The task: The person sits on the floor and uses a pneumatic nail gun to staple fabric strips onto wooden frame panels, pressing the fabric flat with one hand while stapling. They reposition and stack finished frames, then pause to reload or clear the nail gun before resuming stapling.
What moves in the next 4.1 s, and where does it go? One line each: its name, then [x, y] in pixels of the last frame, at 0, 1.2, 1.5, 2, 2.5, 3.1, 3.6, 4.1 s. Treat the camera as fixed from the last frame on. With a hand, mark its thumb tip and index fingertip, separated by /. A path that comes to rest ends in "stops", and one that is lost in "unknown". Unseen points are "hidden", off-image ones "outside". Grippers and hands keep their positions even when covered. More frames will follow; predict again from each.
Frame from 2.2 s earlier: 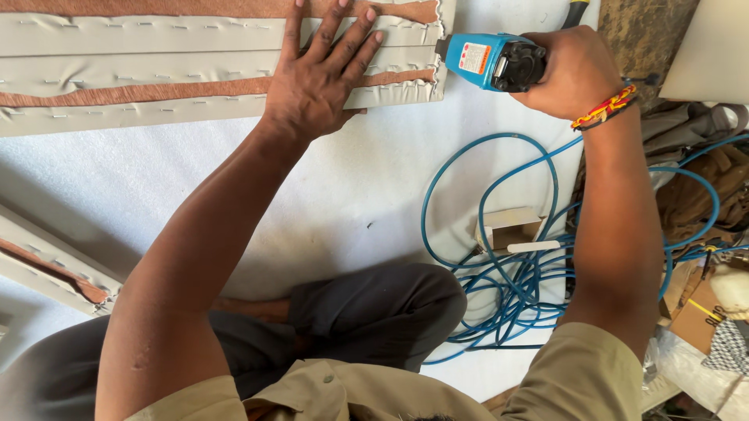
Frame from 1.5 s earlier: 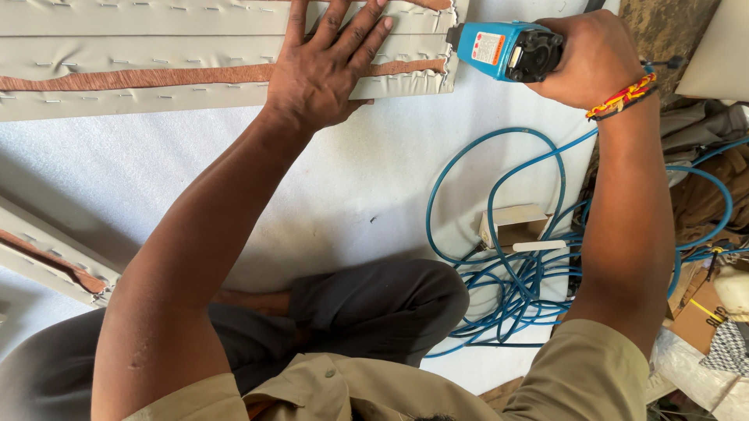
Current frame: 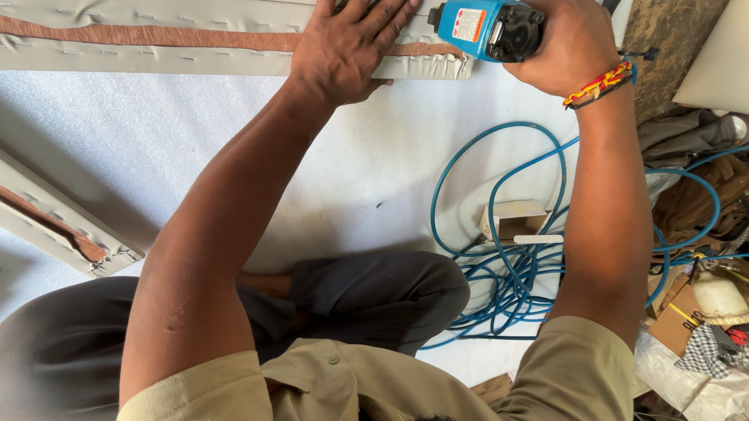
blue pneumatic staple gun: [486, 29] [375, 69] [287, 58] outside outside outside outside outside
left hand: [388, 82]/[410, 1] outside outside outside outside outside outside outside
right hand: [510, 49]/[513, 16] [384, 94]/[396, 61] [301, 91]/[307, 57] [180, 26]/outside outside outside outside outside

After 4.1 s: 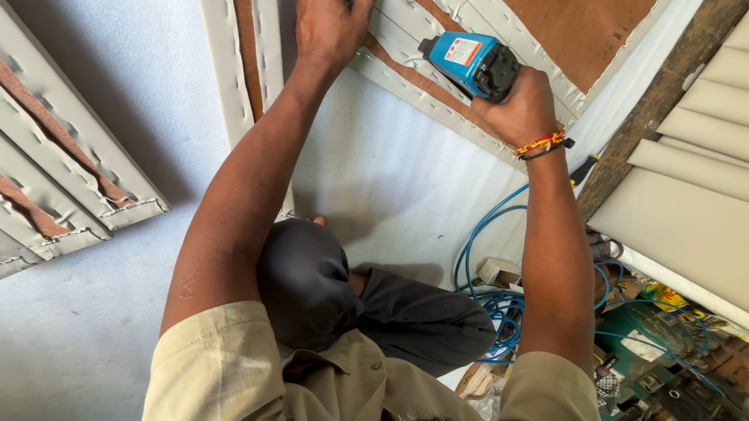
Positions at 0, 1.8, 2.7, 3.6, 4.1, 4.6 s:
blue pneumatic staple gun: [473, 64] [507, 96] [510, 111] [527, 124] [530, 134] [523, 130]
right hand: [480, 96]/[490, 90] [514, 124]/[522, 112] [505, 137]/[526, 121] [526, 150]/[542, 139] [536, 159]/[545, 151] [528, 155]/[547, 140]

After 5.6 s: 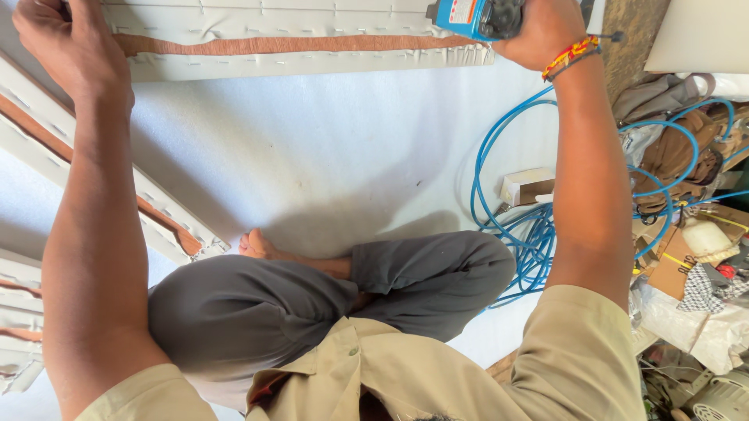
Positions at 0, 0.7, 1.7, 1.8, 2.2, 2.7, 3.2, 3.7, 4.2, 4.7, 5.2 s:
blue pneumatic staple gun: [475, 16] [417, 168] [412, 158] [410, 163] [420, 162] stops
long fabric-wrapped wooden slat: [47, 138] [47, 138] [47, 138] [47, 138] outside outside outside stops
long fabric-wrapped wooden slat: [19, 281] [19, 281] [19, 281] [19, 281] [19, 281] [19, 281] [19, 281] outside outside outside outside
left hand: outside/[74, 21] outside [126, 241]/[104, 231] [123, 210]/[79, 199] [52, 109]/outside outside [55, 267]/outside [73, 259]/outside [115, 240]/outside [110, 245]/[14, 251] outside
right hand: [498, 40]/[510, 13] [435, 189]/[425, 180] [416, 193]/[420, 178] [406, 198]/[411, 188] [370, 219]/[373, 212] [358, 214]/[359, 208] [355, 217]/[355, 208] [352, 222]/[351, 214] [352, 225]/[351, 215] [350, 226]/[349, 217] [347, 228]/[348, 216]

